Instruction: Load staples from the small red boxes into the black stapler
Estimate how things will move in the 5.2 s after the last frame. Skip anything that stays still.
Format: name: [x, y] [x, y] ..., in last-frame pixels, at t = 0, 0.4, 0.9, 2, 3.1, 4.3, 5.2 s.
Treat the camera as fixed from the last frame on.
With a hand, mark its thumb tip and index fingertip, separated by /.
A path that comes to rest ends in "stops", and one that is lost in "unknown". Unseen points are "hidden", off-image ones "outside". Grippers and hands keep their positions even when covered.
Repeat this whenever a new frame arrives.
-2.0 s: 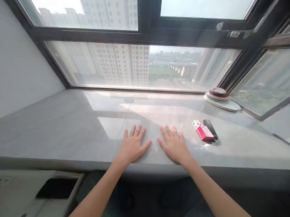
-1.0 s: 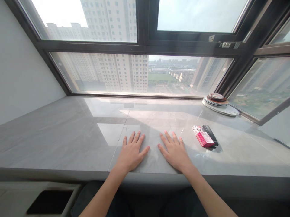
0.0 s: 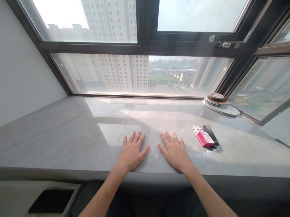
black stapler: [211, 135] [211, 135] [211, 135] [210, 135] [166, 138] [164, 137] [156, 139]
small red staple box: hidden hidden hidden hidden hidden [139, 142] [149, 151]
small red staple box: [205, 139] [205, 139] [205, 139] [205, 139] [138, 138] [122, 131] [122, 131]
small white patterned box: [197, 130] [197, 130] [197, 130] [197, 130] [141, 130] [140, 126] [140, 126]
left hand: [148, 147]/[146, 136] [148, 147]/[146, 135] [149, 148]/[146, 135] [148, 145]/[147, 135] [144, 138]/[137, 128] [116, 139]/[111, 134] [155, 157]/[154, 145]

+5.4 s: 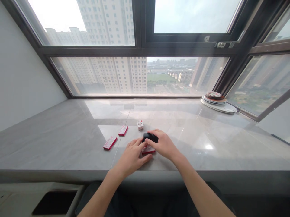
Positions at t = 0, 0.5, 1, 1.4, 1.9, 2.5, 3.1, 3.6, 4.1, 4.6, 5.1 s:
black stapler: [151, 138] [159, 137] [161, 137] [159, 136] [159, 136] [165, 135] [160, 136] [160, 136] [161, 136] [152, 133] [155, 132]
small red staple box: [149, 150] [148, 148] [150, 148] [152, 147] [152, 148] [148, 148] [154, 148] [153, 148] [152, 148] [152, 148] [127, 146]
left hand: [152, 155]/[152, 145] [148, 153]/[150, 141] [147, 153]/[147, 146] [148, 153]/[146, 146] [147, 153]/[147, 144] [145, 152]/[148, 143] [143, 148]/[143, 147] [147, 144]/[145, 150] [153, 146]/[151, 139] [156, 149]/[151, 142] [130, 146]/[127, 145]
right hand: [148, 139]/[147, 133] [169, 123]/[164, 127] [169, 138]/[168, 144] [157, 145]/[161, 151] [154, 138]/[153, 139] [145, 137]/[146, 138] [163, 142]/[166, 147] [163, 144]/[169, 151] [173, 137]/[171, 131] [150, 135]/[152, 132] [154, 133]/[158, 132]

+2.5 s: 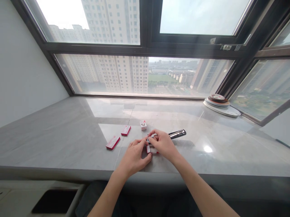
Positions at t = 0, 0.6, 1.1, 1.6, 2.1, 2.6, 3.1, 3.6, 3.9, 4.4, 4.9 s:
black stapler: [169, 136] [165, 137] [165, 137] [166, 137] [156, 134] [159, 133] [159, 133] [159, 133] [159, 136] [133, 137] [115, 132]
small red staple box: [153, 149] [158, 149] [157, 150] [157, 150] [157, 150] [131, 146] [126, 140] hidden hidden hidden hidden
small red staple box: [126, 130] [126, 130] [126, 130] [126, 130] [126, 130] [126, 130] [127, 130] [135, 127] [139, 125] hidden hidden
small white patterned box: [144, 125] [144, 125] [144, 125] [144, 125] [144, 125] [144, 125] [144, 125] [146, 125] [147, 124] [130, 129] [112, 126]
left hand: [150, 154]/[152, 144] [148, 149]/[147, 148] [151, 145]/[150, 151] [158, 147]/[155, 140] [161, 150]/[155, 143] [134, 146]/[130, 145] [130, 140]/[124, 126] unknown
right hand: [150, 138]/[150, 139] [168, 144]/[171, 149] [167, 146]/[173, 153] [179, 139]/[176, 132] [155, 136]/[157, 133] [158, 134]/[162, 133] [158, 133]/[161, 133] [159, 133]/[159, 131] [159, 133]/[158, 130] [132, 133]/[134, 132] [113, 133]/[114, 132]

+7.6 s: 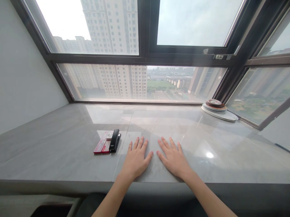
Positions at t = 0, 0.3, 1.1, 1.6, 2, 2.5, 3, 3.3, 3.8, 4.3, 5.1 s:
black stapler: [115, 140] [115, 140] [115, 140] [115, 140] [115, 140] [115, 140] [115, 140] [115, 140] [115, 140] [130, 134] [151, 136]

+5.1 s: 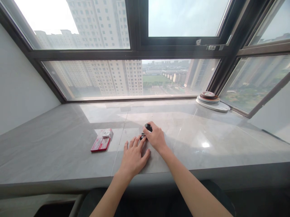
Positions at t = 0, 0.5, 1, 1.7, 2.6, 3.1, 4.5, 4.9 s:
black stapler: [147, 131] [158, 133] [158, 133] [158, 133] [158, 133] [158, 133] [163, 139] [163, 139]
small red staple box: [104, 145] [104, 145] [104, 145] [135, 148] [154, 150] [155, 149] [155, 152] [155, 152]
left hand: [148, 149]/[148, 139] [148, 149]/[147, 138] [146, 149]/[146, 140] [134, 151]/[137, 144] [147, 153]/[148, 141] [146, 154]/[148, 141] [150, 147]/[147, 143] [149, 147]/[147, 143]
right hand: [145, 127]/[146, 128] [179, 127]/[173, 128] [171, 142]/[169, 148] [165, 147]/[166, 150] [155, 145]/[155, 146] [159, 145]/[159, 145] [153, 142]/[151, 142] [156, 143]/[157, 144]

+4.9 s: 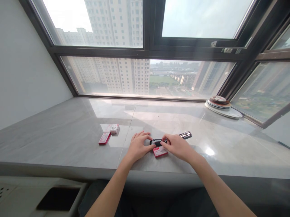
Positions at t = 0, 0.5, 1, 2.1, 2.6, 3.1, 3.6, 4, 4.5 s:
black stapler: [169, 139] [170, 139] [159, 140] stops
small red staple box: [160, 151] [160, 151] [160, 151] [156, 144] [157, 147] stops
small red staple box: [104, 138] [104, 138] [104, 138] [104, 138] [107, 137] [135, 145] [155, 145] stops
small red staple box: [107, 128] [107, 128] [107, 128] [107, 128] [107, 128] [107, 128] [107, 128] [111, 136] [117, 147]
left hand: [155, 145]/[153, 142] [155, 146]/[152, 142] [155, 146]/[153, 142] [154, 152]/[156, 135] [112, 135]/[106, 134] [137, 151]/[137, 140] [162, 158]/[159, 142] [113, 122]/[115, 117] [118, 152]/[117, 141]
right hand: [162, 142]/[163, 144] [182, 137]/[180, 137] [159, 142]/[161, 141] [161, 138]/[158, 139] [161, 138]/[161, 136] [161, 138]/[161, 136] [161, 140]/[159, 143] [162, 140]/[161, 137] [162, 140]/[161, 138]

